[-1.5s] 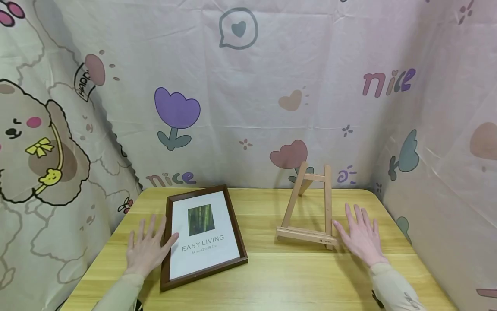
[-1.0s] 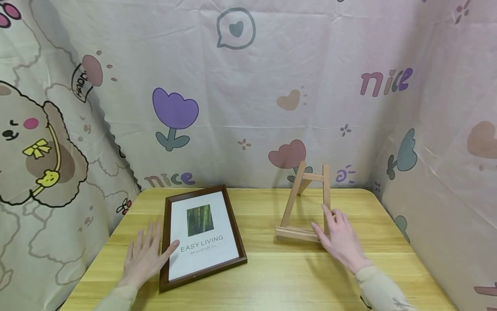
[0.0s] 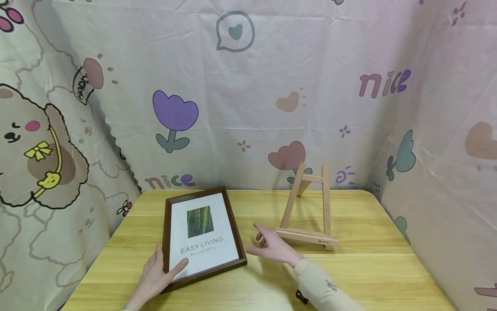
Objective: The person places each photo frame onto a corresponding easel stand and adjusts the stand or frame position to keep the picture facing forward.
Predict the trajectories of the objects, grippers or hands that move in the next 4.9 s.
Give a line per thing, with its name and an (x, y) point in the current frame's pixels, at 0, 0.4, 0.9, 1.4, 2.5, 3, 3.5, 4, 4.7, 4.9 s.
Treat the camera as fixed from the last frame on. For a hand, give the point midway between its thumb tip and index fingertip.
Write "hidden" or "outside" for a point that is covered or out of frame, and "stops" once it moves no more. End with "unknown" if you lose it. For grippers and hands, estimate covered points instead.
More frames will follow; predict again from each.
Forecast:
left hand: (163, 255) (164, 259) (163, 264) (163, 267) (162, 268) (162, 269) (162, 268) stops
right hand: (246, 238) (238, 244) (235, 247) (232, 250) (228, 251) (229, 250) (228, 250) stops

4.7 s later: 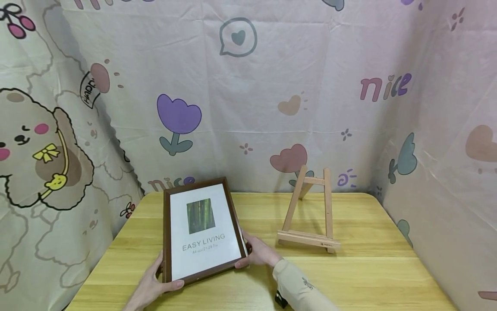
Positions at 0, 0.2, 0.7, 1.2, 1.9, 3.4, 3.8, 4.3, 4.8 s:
brown wooden photo frame: (203, 232) (202, 232) (203, 229) (204, 225) (205, 218) (214, 205) (219, 203) (226, 199) (236, 195)
left hand: (166, 266) (166, 267) (167, 264) (169, 259) (167, 259) (178, 246) (182, 244) (189, 242) (199, 238)
right hand: (231, 248) (231, 248) (233, 247) (235, 245) (237, 242) (248, 236) (253, 235) (260, 234) (270, 233)

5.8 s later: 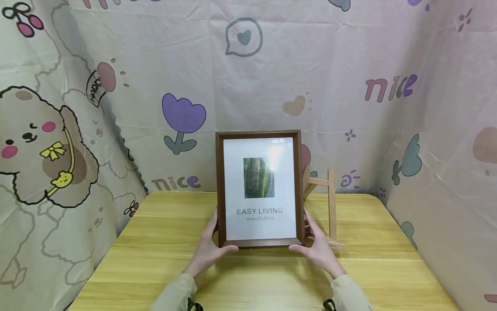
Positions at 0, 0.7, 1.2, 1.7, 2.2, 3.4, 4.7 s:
brown wooden photo frame: (259, 190) (272, 188) (281, 187) (289, 187) (296, 187) (310, 187) (318, 188)
left hand: (223, 228) (235, 225) (242, 224) (250, 221) (256, 221) (269, 218) (277, 217)
right hand: (293, 229) (305, 229) (314, 229) (322, 230) (327, 230) (340, 230) (344, 233)

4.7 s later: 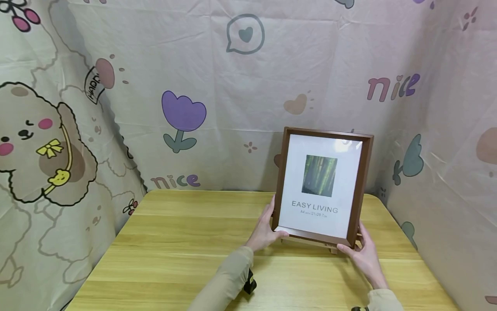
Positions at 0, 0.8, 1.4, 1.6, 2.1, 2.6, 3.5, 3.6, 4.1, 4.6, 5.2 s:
brown wooden photo frame: (319, 187) (319, 187) (319, 187) (319, 187) (319, 187) (319, 188) (317, 186) (317, 186) (314, 186) (311, 185) (306, 185)
small light wooden easel stand: (309, 243) (309, 243) (309, 243) (309, 243) (309, 243) (309, 241) (308, 241) (308, 241) (306, 241) (302, 240) (299, 240)
left hand: (278, 216) (279, 216) (277, 221) (278, 221) (278, 221) (278, 221) (275, 221) (275, 222) (273, 221) (268, 221) (265, 222)
right hand: (345, 233) (342, 236) (341, 236) (341, 236) (339, 236) (339, 237) (337, 235) (337, 235) (334, 234) (332, 234) (328, 233)

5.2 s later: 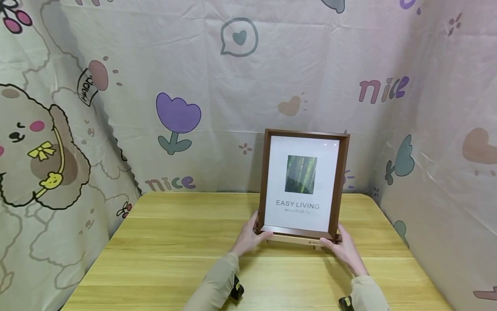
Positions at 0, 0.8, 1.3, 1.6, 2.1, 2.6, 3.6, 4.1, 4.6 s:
brown wooden photo frame: (301, 186) (294, 185) (289, 184) (287, 184) (284, 184) (281, 184) (273, 183) (269, 183) (266, 182)
small light wooden easel stand: (294, 240) (288, 239) (284, 239) (282, 239) (280, 239) (277, 238) (271, 237) (267, 237) (264, 237)
left hand: (260, 222) (254, 222) (251, 222) (249, 221) (245, 222) (242, 222) (235, 222) (232, 223) (229, 223)
right hand: (322, 233) (315, 232) (312, 231) (309, 231) (307, 229) (303, 229) (296, 227) (293, 226) (289, 226)

